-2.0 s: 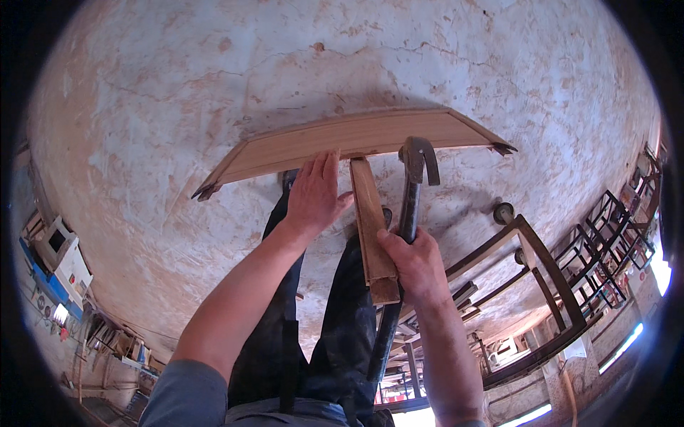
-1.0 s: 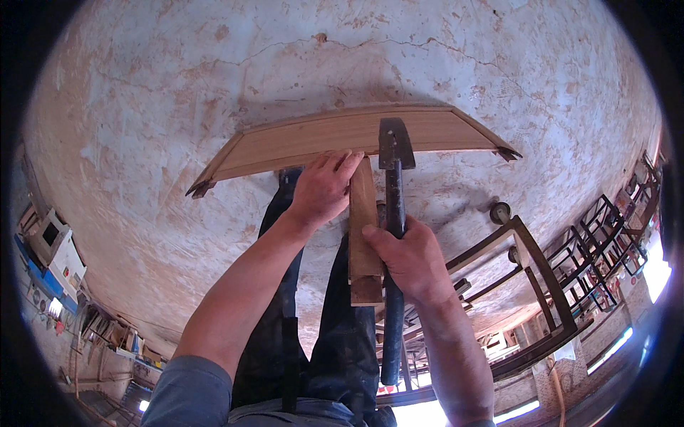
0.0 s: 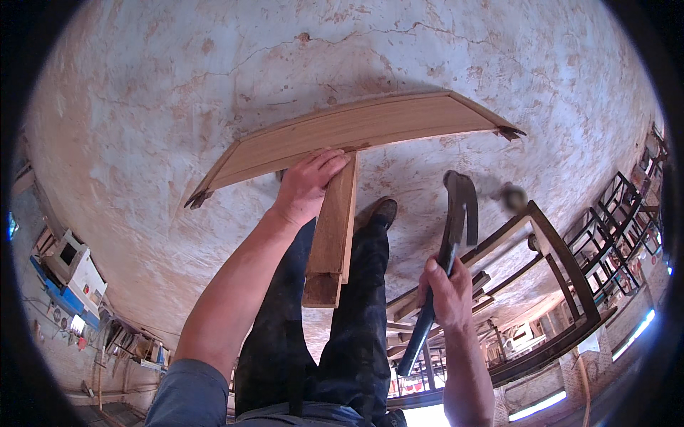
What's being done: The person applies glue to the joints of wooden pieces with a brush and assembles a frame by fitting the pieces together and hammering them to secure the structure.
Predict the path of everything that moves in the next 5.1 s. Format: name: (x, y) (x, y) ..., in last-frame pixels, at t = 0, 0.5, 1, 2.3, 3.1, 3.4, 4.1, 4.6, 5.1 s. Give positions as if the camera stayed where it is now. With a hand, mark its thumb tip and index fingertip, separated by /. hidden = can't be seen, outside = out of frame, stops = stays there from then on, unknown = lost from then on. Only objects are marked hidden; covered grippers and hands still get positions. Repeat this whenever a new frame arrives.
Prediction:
claw hammer with black handle: (449, 246) (418, 314) (355, 306) (293, 249) (292, 261) (288, 250) (296, 242) (317, 207) (316, 207)
wooden panel assembly with crosspiece: (344, 132) (355, 134) (353, 133) (371, 139) (371, 136) (369, 135) (368, 137) (369, 134) (373, 139)
left hand: (337, 179)/(346, 157) (334, 172)/(342, 153) (337, 159)/(342, 136) (328, 152)/(325, 126) (329, 154)/(322, 127) (327, 154)/(322, 127) (330, 155)/(324, 130) stops
right hand: (429, 260)/(429, 267) (408, 342)/(414, 314) (363, 330)/(381, 301) (338, 263)/(353, 247) (344, 262)/(360, 246) (340, 271)/(359, 254) (342, 260)/(357, 243) (344, 227)/(361, 225) (346, 224)/(361, 220)

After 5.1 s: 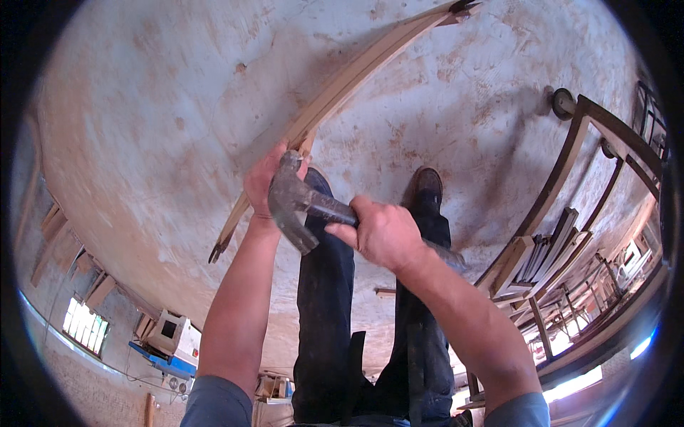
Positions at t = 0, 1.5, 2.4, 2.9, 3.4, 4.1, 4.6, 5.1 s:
claw hammer with black handle: (337, 211) (554, 362) stops
wooden panel assembly with crosspiece: (308, 122) (413, 189) (515, 98) stops
long grooved wooden rail: hidden (612, 333) (603, 345) (602, 377) hidden hidden hidden hidden
left hand: (306, 157)/(285, 139) (428, 371)/(421, 328) (628, 313)/(635, 309) unknown
right hand: (330, 227)/(360, 212) (556, 366)/(555, 365) (550, 395)/(549, 389) (603, 356)/(605, 344) unknown

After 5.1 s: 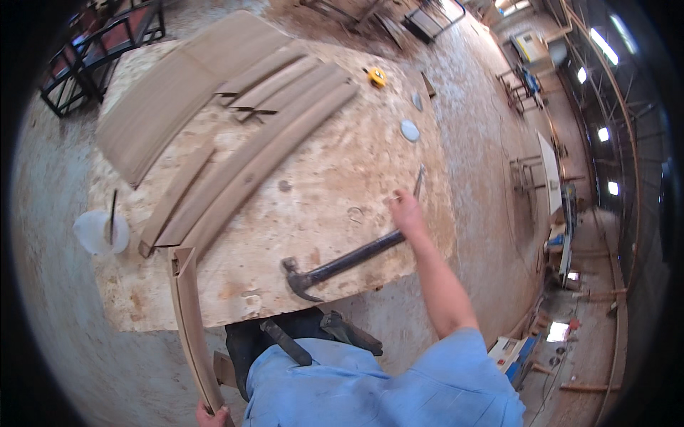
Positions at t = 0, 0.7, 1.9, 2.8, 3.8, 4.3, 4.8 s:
long grooved wooden rail: (196, 347) (239, 319) (227, 350) (136, 387) outside (85, 343) (110, 315)
wooden-handled chisel: (418, 184) (373, 195) (248, 254) (306, 229) (273, 339) (375, 175) (373, 178)
left hand: (224, 405)/(218, 401) (256, 378)/(240, 371) (252, 404)/(271, 395) (193, 422)/(201, 417) unknown
right hand: (391, 197)/(394, 194) (385, 209)/(376, 204) (280, 231)/(279, 254) (340, 219)/(328, 233) (314, 303)/(296, 300) (378, 193)/(384, 192) (259, 179)/(260, 163)

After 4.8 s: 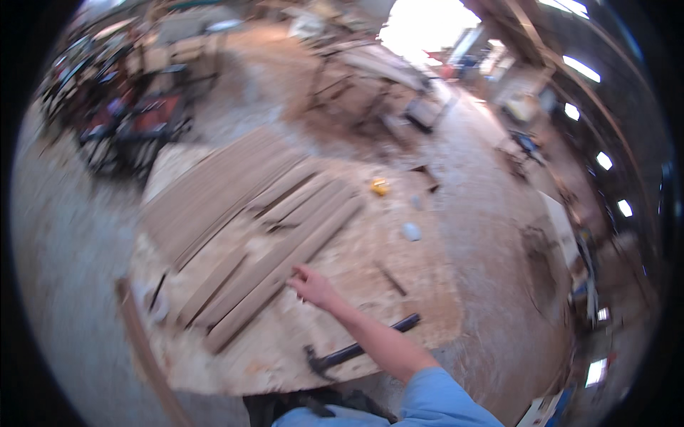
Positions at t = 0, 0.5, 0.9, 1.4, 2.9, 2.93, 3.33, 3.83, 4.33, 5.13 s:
long grooved wooden rail: (150, 363) (171, 392) (178, 394) (184, 399) (172, 407) (172, 407) (175, 408) (178, 410) (166, 413) (178, 411)
thin dark glue brush: (157, 291) (155, 291) (152, 298) (151, 279) (95, 340) (95, 340) (101, 320) (109, 304) (151, 302) (117, 292)
right hand: (293, 281)/(293, 268) (172, 278)/(182, 268) (165, 295)/(168, 292) (175, 258)/(180, 263) (120, 339)/(119, 337) (120, 334)/(121, 332) (130, 302)/(131, 307) (137, 283)/(139, 288) (169, 293)/(172, 295) (142, 255)/(147, 269)

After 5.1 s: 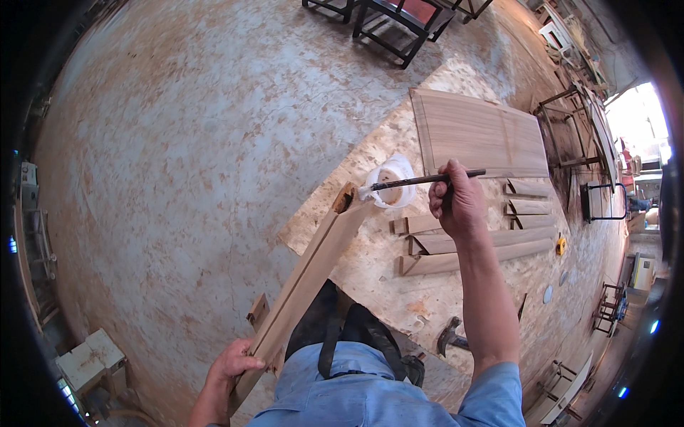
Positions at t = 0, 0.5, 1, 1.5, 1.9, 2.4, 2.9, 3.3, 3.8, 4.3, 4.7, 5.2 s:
long grooved wooden rail: (294, 299) (290, 298) (287, 298) (288, 288) (286, 287) (272, 269) (265, 242) (277, 240) (291, 234) (293, 238) (289, 233) (282, 229)
thin dark glue brush: (425, 179) (423, 183) (433, 190) (412, 222) (407, 225) (423, 187) (428, 190) (448, 175) (331, 245) (313, 258) (306, 259) (306, 256)
left hand: (260, 364)/(269, 353) (262, 360)/(267, 348) (265, 357)/(267, 340) (267, 353)/(264, 322) (267, 351)/(262, 320) (264, 330)/(263, 307) (261, 307)/(250, 280) (275, 298)/(261, 271) (285, 294)/(269, 266) (287, 294)/(270, 265) (286, 289)/(264, 260) (279, 287)/(273, 260)
right hand: (453, 158)/(443, 172) (448, 162)/(443, 172) (447, 180)/(442, 185) (417, 222)/(413, 227) (415, 222)/(412, 228) (429, 181)/(422, 186) (441, 176)/(433, 186) (476, 166)/(463, 175) (333, 244)/(336, 248) (308, 266)/(310, 259) (298, 267)/(300, 261) (315, 262)/(313, 256)

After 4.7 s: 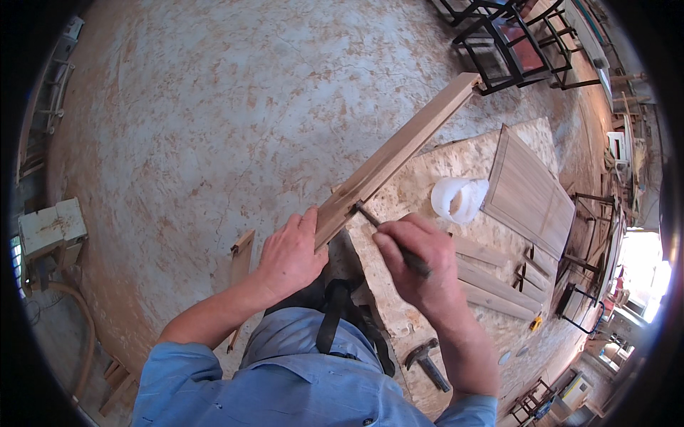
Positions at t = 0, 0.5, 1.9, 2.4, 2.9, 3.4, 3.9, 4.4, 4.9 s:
long grooved wooden rail: (353, 194) (347, 187) (280, 158) (286, 157) (281, 160) (287, 166) (287, 164) (287, 171) (258, 153)
thin dark glue brush: (390, 236) (392, 233) (494, 231) (487, 241) (465, 255) (484, 250) (487, 254) (469, 256) (434, 219)
left hand: (322, 250)/(311, 209) (318, 244)/(319, 212) (243, 143)/(247, 134) (248, 144)/(251, 129) (252, 151)/(257, 139) (251, 158)/(256, 146) (251, 152)/(258, 144) (255, 166)/(259, 153) (223, 161)/(227, 136)
right hand: (377, 241)/(382, 235) (398, 244)/(398, 237) (509, 230)/(498, 230) (498, 239)/(490, 239) (461, 261)/(462, 259) (493, 249)/(484, 247) (505, 255)/(496, 255) (468, 252)/(471, 251) (437, 226)/(436, 218)

